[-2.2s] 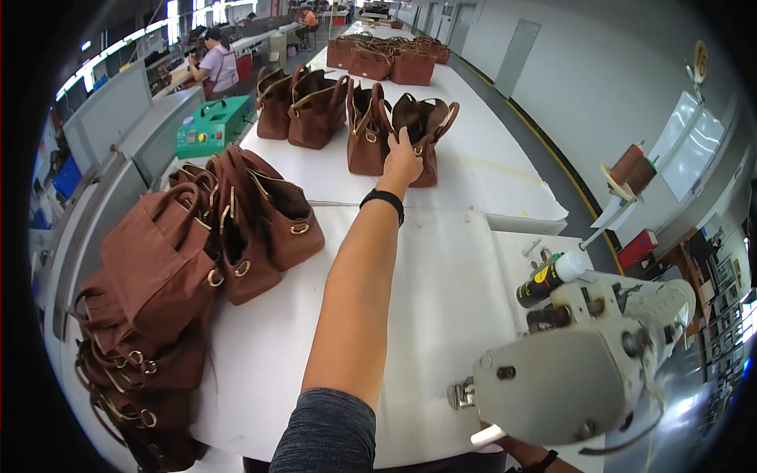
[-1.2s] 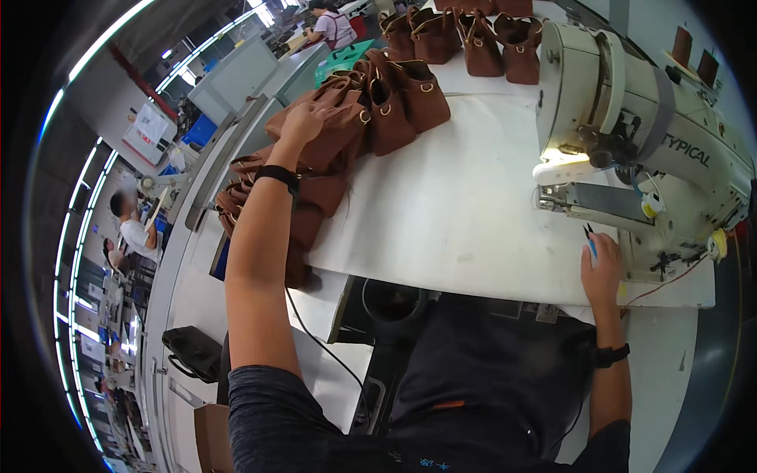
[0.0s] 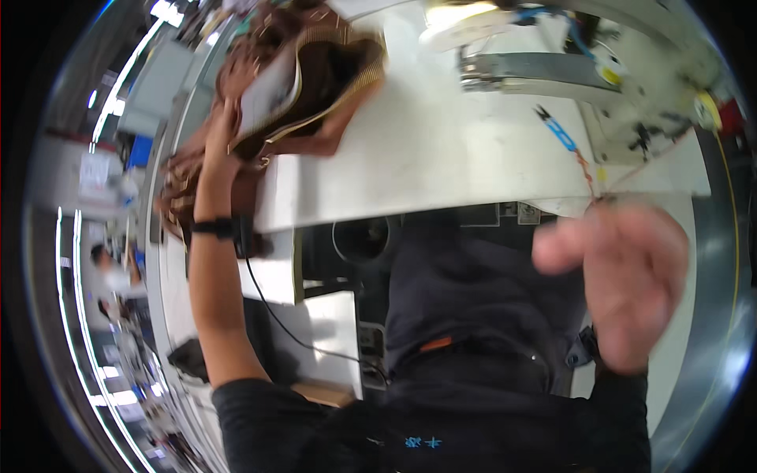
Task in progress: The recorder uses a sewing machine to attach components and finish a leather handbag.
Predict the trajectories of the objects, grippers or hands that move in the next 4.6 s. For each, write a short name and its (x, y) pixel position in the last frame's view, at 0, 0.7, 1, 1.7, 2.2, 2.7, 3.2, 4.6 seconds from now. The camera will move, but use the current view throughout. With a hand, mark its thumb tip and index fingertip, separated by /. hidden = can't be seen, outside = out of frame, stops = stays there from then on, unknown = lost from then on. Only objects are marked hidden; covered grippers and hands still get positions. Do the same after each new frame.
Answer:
brown leather handbag with gold zipper: (305, 92) (368, 84) (300, 112) (341, 188) (382, 178) (364, 180) (400, 171) (409, 187)
left hand: (216, 99)/(234, 104) (251, 55)/(215, 35) (291, 60)/(291, 46) (336, 92)/(364, 82) (357, 102)/(379, 84) (357, 102)/(352, 104) (387, 101)/(374, 91) (462, 105)/(465, 90)
right hand: (632, 310)/(627, 201) (658, 363)/(610, 274) (525, 301)/(491, 249) (405, 217)/(431, 163) (502, 149)/(505, 136) (476, 134)/(476, 107) (475, 109)/(477, 114) (502, 122)/(517, 135)

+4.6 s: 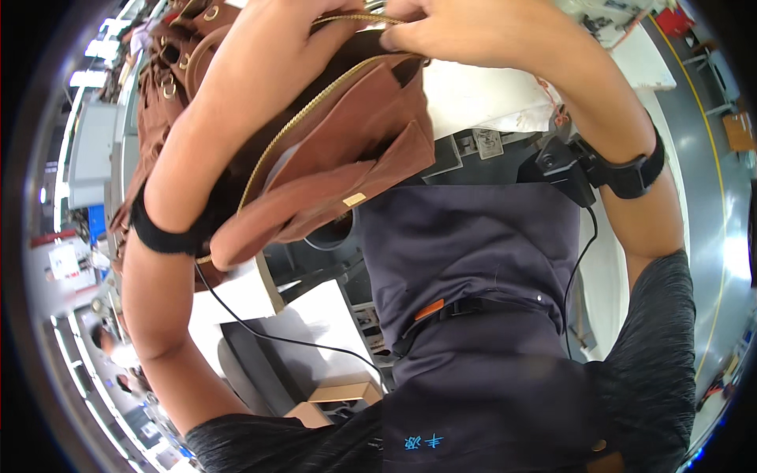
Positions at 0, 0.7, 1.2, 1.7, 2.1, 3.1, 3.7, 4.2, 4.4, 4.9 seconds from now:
brown leather handbag with gold zipper: (325, 148) (316, 139) (317, 150) (326, 151) (317, 160) (285, 95) (225, 105) outside outside (289, 5)
left hand: (356, 34)/(357, 19) (335, 31)/(335, 16) (345, 22)/(341, 16) (363, 45)/(344, 46) (315, 90)/(311, 69) (338, 65)/(362, 62) (259, 65)/(280, 44) outside outside outside
right hand: (409, 35)/(432, 46) (378, 26)/(403, 41) (389, 12)/(407, 29) (413, 56)/(444, 55) (397, 65)/(410, 59) (405, 43)/(391, 26) (427, 65)/(422, 35) outside outside outside

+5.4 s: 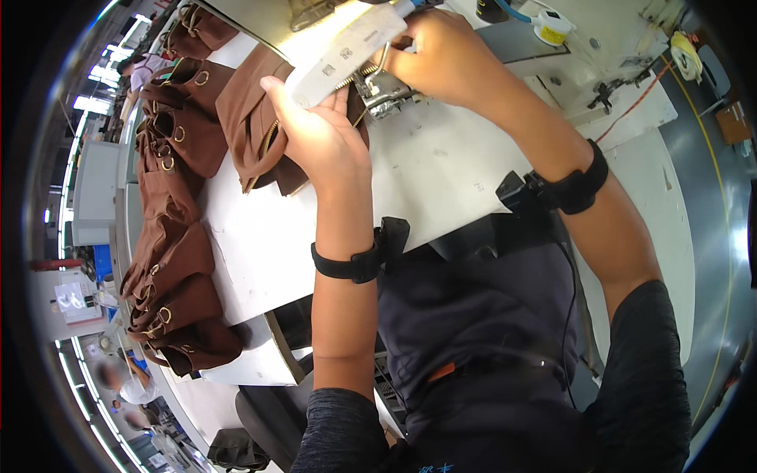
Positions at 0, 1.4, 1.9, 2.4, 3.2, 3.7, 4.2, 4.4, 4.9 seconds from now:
brown leather handbag with gold zipper: (274, 118) (278, 134) (279, 128) (277, 126) (280, 113) (279, 116) (293, 136) (290, 141) (295, 132)
left hand: (259, 87)/(293, 61) (315, 81)/(332, 56) (324, 79)/(339, 59) (331, 93)/(344, 70) (352, 99)/(360, 82) (343, 104)/(370, 115) (355, 114)/(391, 131) (355, 117)/(391, 133) (363, 119)/(380, 121)
right hand: (373, 51)/(387, 49) (395, 77)/(406, 69) (386, 84)/(395, 81) (388, 76)/(388, 73) (396, 69)/(392, 54) (386, 48)/(400, 47) (394, 49)/(412, 46) (392, 54)/(406, 38) (393, 56)/(406, 41)

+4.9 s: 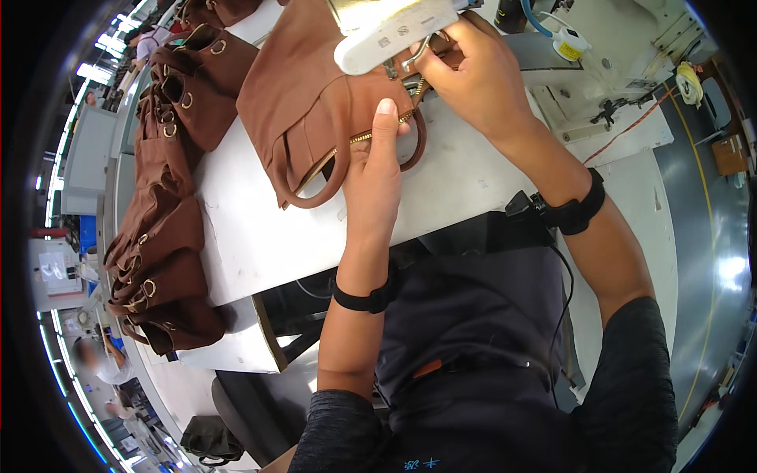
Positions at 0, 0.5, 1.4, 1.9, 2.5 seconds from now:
brown leather handbag with gold zipper: (313, 106) (314, 104) (306, 89) (300, 101) (306, 100)
left hand: (384, 102)/(399, 107) (422, 142)/(413, 137) (364, 95)/(359, 108) (399, 127)/(385, 103) (376, 115)/(392, 79)
right hand: (422, 46)/(435, 35) (420, 47)/(433, 36) (414, 45)/(416, 25) (415, 46)/(422, 28) (406, 40)/(412, 22)

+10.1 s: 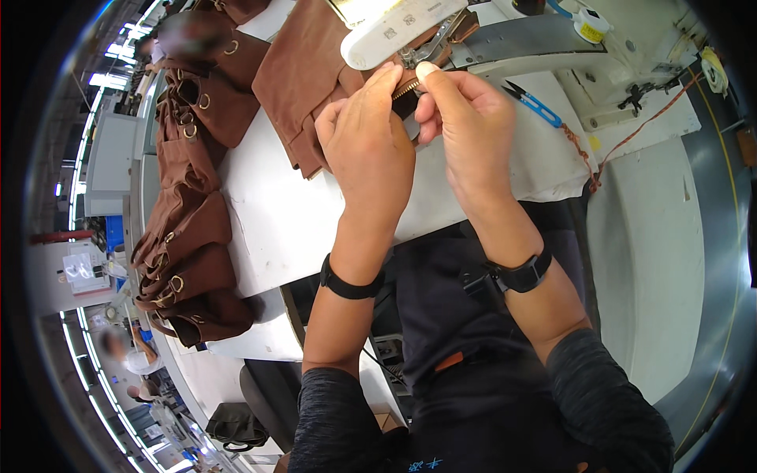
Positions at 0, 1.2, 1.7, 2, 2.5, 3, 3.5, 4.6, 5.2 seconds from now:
brown leather handbag with gold zipper: (310, 89) (317, 93) (316, 89) (322, 92) (392, 72) (379, 63) (316, 81) (312, 85) (307, 79)
left hand: (388, 106)/(397, 75) (399, 99)/(407, 85) (402, 94)/(403, 77) (403, 93)/(400, 81) (393, 71)/(387, 68) (393, 101)/(398, 78) (395, 100)/(405, 83) stops
right hand: (427, 70)/(418, 91) (461, 105)/(455, 121) (461, 32)/(450, 51) (456, 41)/(451, 59) (479, 47)/(492, 81) (462, 45)/(459, 65) (433, 43)/(428, 61) stops

